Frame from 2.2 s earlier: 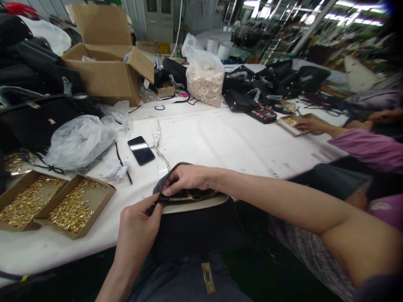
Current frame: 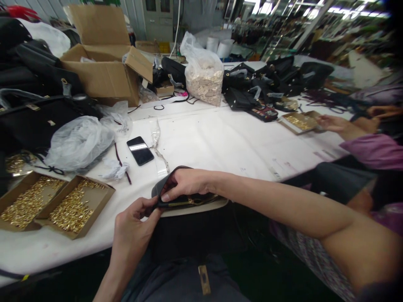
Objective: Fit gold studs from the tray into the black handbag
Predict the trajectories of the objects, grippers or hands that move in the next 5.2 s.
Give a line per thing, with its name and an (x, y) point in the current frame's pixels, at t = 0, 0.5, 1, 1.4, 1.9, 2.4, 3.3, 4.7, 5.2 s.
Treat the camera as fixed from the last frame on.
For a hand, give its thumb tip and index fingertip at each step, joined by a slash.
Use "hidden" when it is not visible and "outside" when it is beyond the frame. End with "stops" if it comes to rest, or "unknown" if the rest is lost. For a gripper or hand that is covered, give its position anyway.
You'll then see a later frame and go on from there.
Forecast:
black handbag with gold clasp: (193, 217) (190, 222) (193, 225) (198, 228) (203, 225) (206, 225) (205, 226) (189, 232) (188, 231)
left hand: (162, 206)/(158, 202) (162, 208)/(160, 199) (163, 205)/(164, 198) (166, 204)/(168, 196) (171, 203)/(172, 196) (175, 201)/(173, 195) (175, 204)/(175, 197) (164, 216)/(173, 206) (160, 211)/(166, 201)
right hand: (165, 207)/(164, 200) (166, 204)/(165, 201) (175, 211)/(171, 209) (179, 206)/(174, 209) (181, 206)/(177, 208) (184, 201)/(182, 203) (179, 201)/(177, 202) (173, 209)/(176, 203) (168, 203)/(167, 199)

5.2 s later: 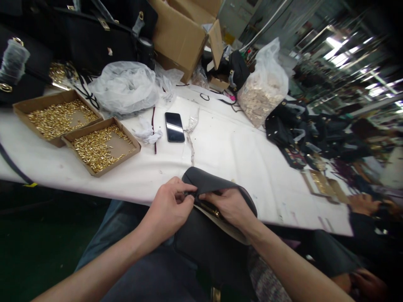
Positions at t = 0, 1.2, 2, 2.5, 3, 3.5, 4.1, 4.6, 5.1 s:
black handbag with gold clasp: (215, 228) (214, 225) (218, 226) (217, 230) (219, 232) (219, 229) (219, 231) (225, 231) (226, 229)
left hand: (192, 196)/(200, 190) (191, 201)/(197, 192) (198, 195)/(198, 189) (198, 196)/(200, 189) (202, 202)/(205, 190) (202, 204)/(199, 185) (200, 203)/(199, 181) (207, 202)/(202, 181) (203, 192)/(205, 182)
right hand: (199, 192)/(196, 187) (197, 192)/(198, 191) (209, 205)/(205, 193) (211, 201)/(204, 192) (207, 196)/(206, 190) (208, 195)/(206, 190) (206, 198)/(205, 193) (215, 196)/(211, 187) (213, 194)/(210, 186)

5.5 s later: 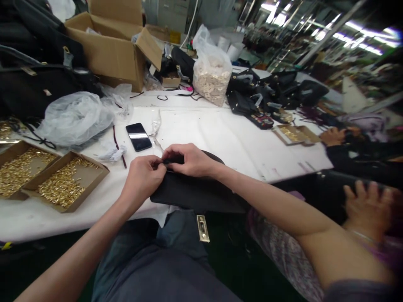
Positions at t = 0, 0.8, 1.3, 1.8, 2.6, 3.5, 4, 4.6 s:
black handbag with gold clasp: (195, 184) (197, 182) (198, 182) (196, 182) (195, 186) (193, 186) (193, 186) (190, 190)
right hand: (172, 167)/(163, 160) (175, 165)/(168, 159) (175, 165)/(167, 159) (174, 166)/(166, 159) (174, 166)/(167, 158) (172, 169)/(168, 157) (168, 165)/(167, 164) (164, 171)/(165, 166)

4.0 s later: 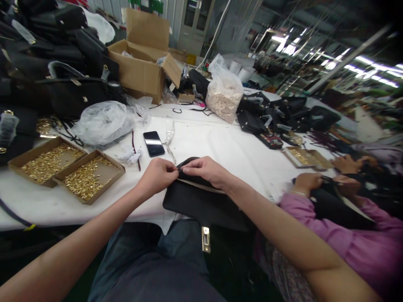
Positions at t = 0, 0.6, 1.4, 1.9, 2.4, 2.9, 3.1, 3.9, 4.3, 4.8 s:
right hand: (183, 172)/(181, 171) (178, 177)/(178, 172) (179, 175)/(178, 173) (182, 175)/(178, 172) (184, 177)/(178, 172) (185, 178)/(178, 172) (184, 177)/(178, 172) (184, 176)/(180, 167) (183, 174)/(180, 175) (181, 176)/(184, 179)

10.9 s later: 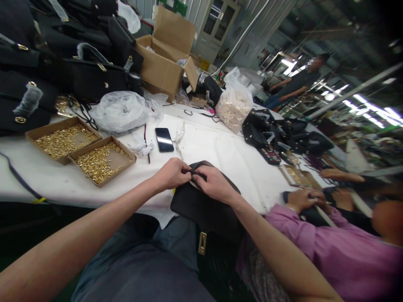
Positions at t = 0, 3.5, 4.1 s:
right hand: (194, 175)/(195, 181) (177, 144)/(174, 144) (202, 178)/(197, 178)

